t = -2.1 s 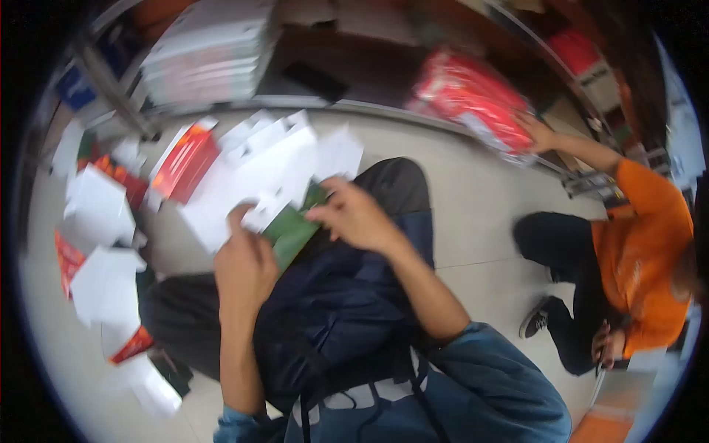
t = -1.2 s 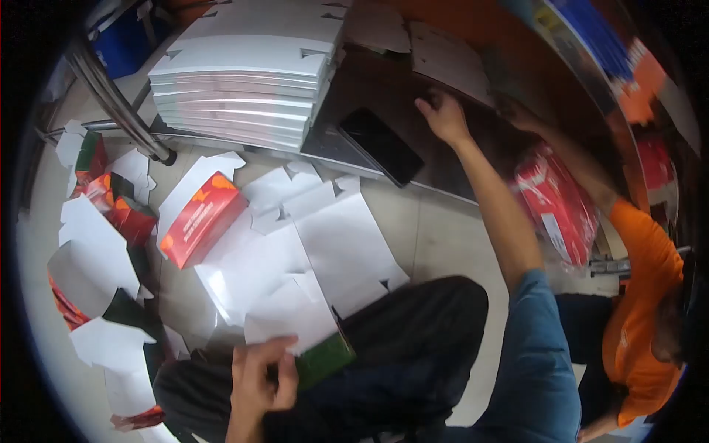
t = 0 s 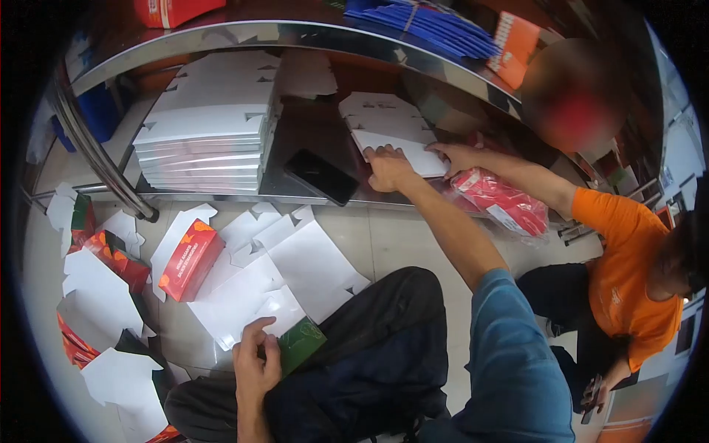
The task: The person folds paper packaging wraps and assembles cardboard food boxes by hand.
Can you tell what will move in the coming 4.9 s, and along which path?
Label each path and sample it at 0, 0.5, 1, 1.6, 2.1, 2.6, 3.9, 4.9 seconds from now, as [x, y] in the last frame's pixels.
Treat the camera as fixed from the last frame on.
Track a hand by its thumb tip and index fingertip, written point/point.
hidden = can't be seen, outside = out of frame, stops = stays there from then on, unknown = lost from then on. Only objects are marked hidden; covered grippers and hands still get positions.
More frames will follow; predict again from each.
red and green cardboard food box: [279, 330] [264, 318] [269, 319] [312, 342] [392, 355] [299, 395] [191, 304] [132, 277]
red and green cardboard food box: [288, 271] [288, 271] [288, 271] [288, 271] [288, 271] [288, 271] [288, 271] [260, 270]
thin stack of flat white box blanks: [390, 131] [457, 151] [548, 195] [549, 360] stops
left hand: [269, 336]/[270, 321] [265, 336]/[266, 320] [272, 338]/[270, 321] [353, 375]/[354, 369] [387, 408]/[400, 397] [252, 348]/[279, 333] [230, 332]/[223, 312] [291, 312]/[285, 305]
right hand: [374, 178]/[371, 156] [410, 162]/[405, 142] [528, 217]/[531, 205] [389, 381]/[385, 351] [405, 304]/[375, 288] [310, 395]/[299, 380] [289, 330]/[284, 284] [292, 303]/[288, 297]

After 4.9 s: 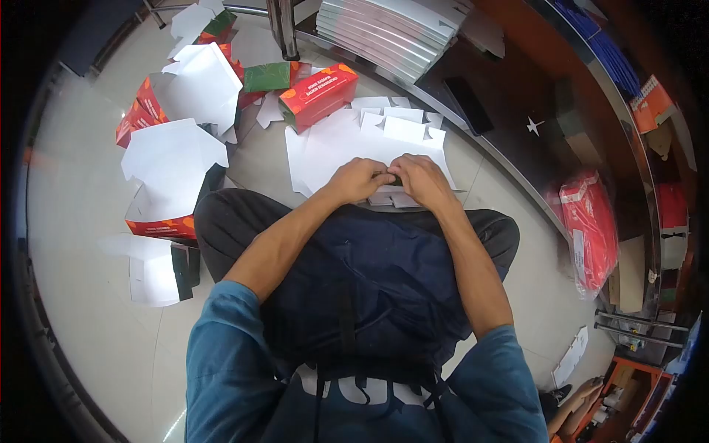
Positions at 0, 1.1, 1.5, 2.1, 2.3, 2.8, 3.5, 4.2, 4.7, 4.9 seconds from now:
red and green cardboard food box: [371, 146] [374, 217] [381, 211] [364, 148] [368, 139] [349, 146] [377, 195] [366, 183] [416, 196] [405, 193]
left hand: [392, 182]/[387, 176] [419, 226]/[426, 232] [416, 204]/[423, 204] [357, 124]/[350, 115] [368, 128]/[359, 124] [393, 173]/[393, 160] [384, 149]/[393, 133] [415, 203]/[418, 171] [408, 229]/[419, 206] [407, 237]/[418, 217]
right hand: [399, 174]/[398, 168] [437, 231]/[437, 224] [431, 211]/[446, 181] [370, 202]/[374, 168] [373, 183]/[378, 151] [400, 186]/[439, 129] [455, 201]/[443, 176] [432, 212]/[431, 181] [443, 207]/[442, 191] [430, 212]/[428, 189]

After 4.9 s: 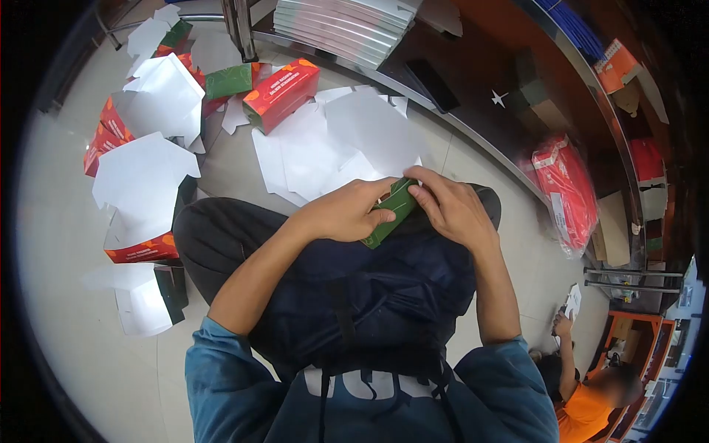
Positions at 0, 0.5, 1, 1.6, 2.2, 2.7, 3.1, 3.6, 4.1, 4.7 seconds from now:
red and green cardboard food box: [382, 177] [398, 167] [375, 141] [234, 83] [227, 160] stops
red and green cardboard food box: [310, 150] [310, 150] [310, 150] [310, 150] [339, 132] [363, 179] [380, 187] [383, 193] [397, 153] [300, 107]
left hand: [393, 218]/[400, 197] [361, 157]/[363, 144] [356, 159]/[369, 144] [292, 74]/[292, 51] [369, 157]/[369, 147] [396, 186]/[397, 187] [401, 203]/[406, 206] [405, 214]/[408, 222] [387, 137]/[395, 153] [407, 154]/[403, 128]
right hand: [412, 190]/[407, 168] [417, 166]/[419, 169] [385, 190]/[377, 162] [375, 195]/[374, 184] [375, 144]/[377, 136] [445, 180]/[449, 175] [425, 203]/[428, 194] [411, 224]/[411, 195] [443, 187]/[428, 164] [435, 189]/[432, 150]

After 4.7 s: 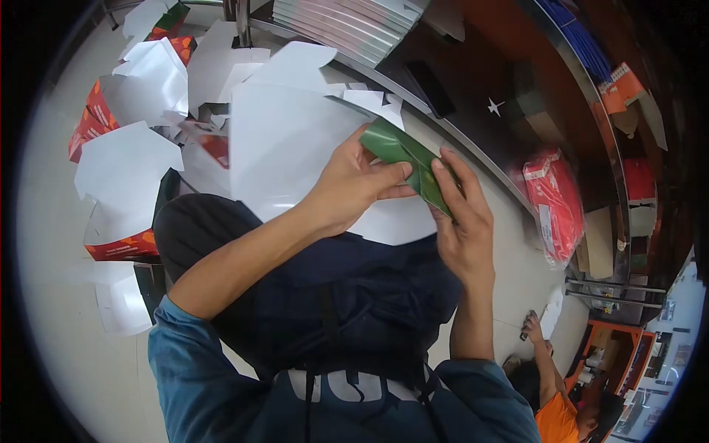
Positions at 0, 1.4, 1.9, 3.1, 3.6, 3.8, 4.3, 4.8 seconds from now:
red and green cardboard food box: [332, 155] [420, 155] [403, 163] [335, 110] [340, 100] [295, 47] [230, 58] [230, 59]
red and green cardboard food box: [371, 105] [371, 105] [371, 105] [371, 105] [371, 105] [371, 105] [371, 105] [329, 132]
left hand: [406, 165]/[403, 136] [370, 150]/[374, 132] [383, 166]/[396, 143] [322, 67]/[331, 55] [361, 95]/[365, 93] [323, 62]/[319, 50] [277, 75]/[274, 44] [340, 145]/[348, 132]
right hand: [430, 202]/[432, 163] [453, 150]/[447, 150] [403, 192]/[400, 171] [348, 160]/[358, 115] [364, 130]/[375, 101] [376, 114]/[389, 84] [380, 187]/[381, 177] [371, 164]/[364, 155]

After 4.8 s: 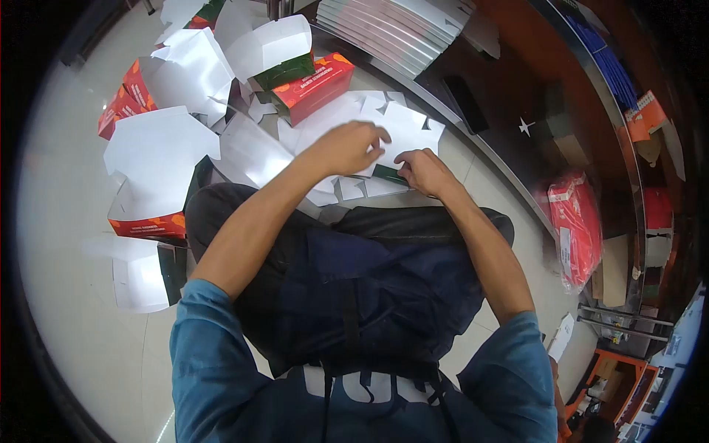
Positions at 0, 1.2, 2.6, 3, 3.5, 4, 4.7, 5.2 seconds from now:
red and green cardboard food box: [371, 138] [401, 184] [405, 165] [401, 179] [399, 137] [387, 159] [388, 143] [379, 171]
left hand: [378, 151]/[387, 140] [393, 225]/[397, 216] [421, 163]/[419, 166] [421, 173]/[420, 173] [406, 103]/[407, 97] [406, 111]/[397, 103] [425, 198]/[429, 190] [412, 117]/[425, 121]
right hand: [405, 173]/[399, 164] [462, 228]/[458, 208] [454, 167]/[456, 164] [447, 171]/[451, 164] [389, 189]/[410, 152] [393, 182]/[399, 150] [482, 181]/[508, 102] [460, 204]/[438, 167]

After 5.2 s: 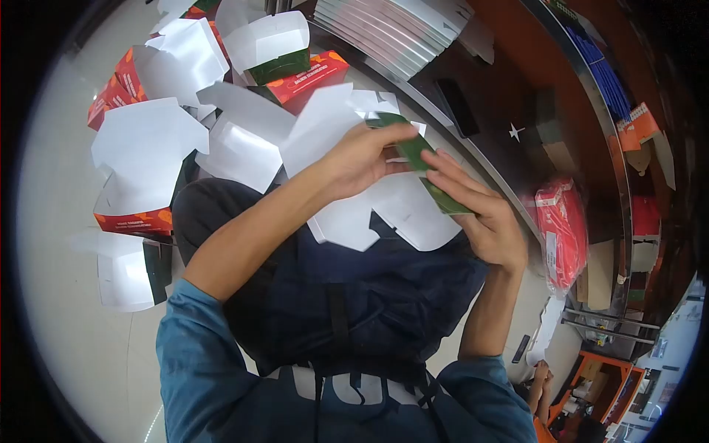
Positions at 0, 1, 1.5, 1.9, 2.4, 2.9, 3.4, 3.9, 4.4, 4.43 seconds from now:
red and green cardboard food box: [371, 172] [376, 118] [391, 158] [398, 157] [405, 154] [234, 28] [255, 18] stops
red and green cardboard food box: [337, 122] [337, 122] [337, 122] [337, 122] [337, 122] [337, 122] [337, 122] [399, 156] [406, 166] [407, 165]
left hand: [408, 119]/[420, 123] [406, 185]/[409, 168] [383, 200]/[403, 188] [384, 143]/[395, 116] [396, 155]/[416, 130] [322, 40]/[326, 3] [367, 204]/[370, 188] [388, 161]/[382, 154] [393, 135]/[379, 156] [393, 133]/[379, 154]
right hand: [453, 208]/[433, 170] [432, 185]/[438, 158] [427, 166]/[416, 162] [427, 153]/[427, 158] [414, 170]/[419, 158] [380, 202]/[381, 185] [391, 202]/[394, 191] [470, 182]/[483, 161] [480, 171]/[480, 163] [477, 172]/[479, 162]

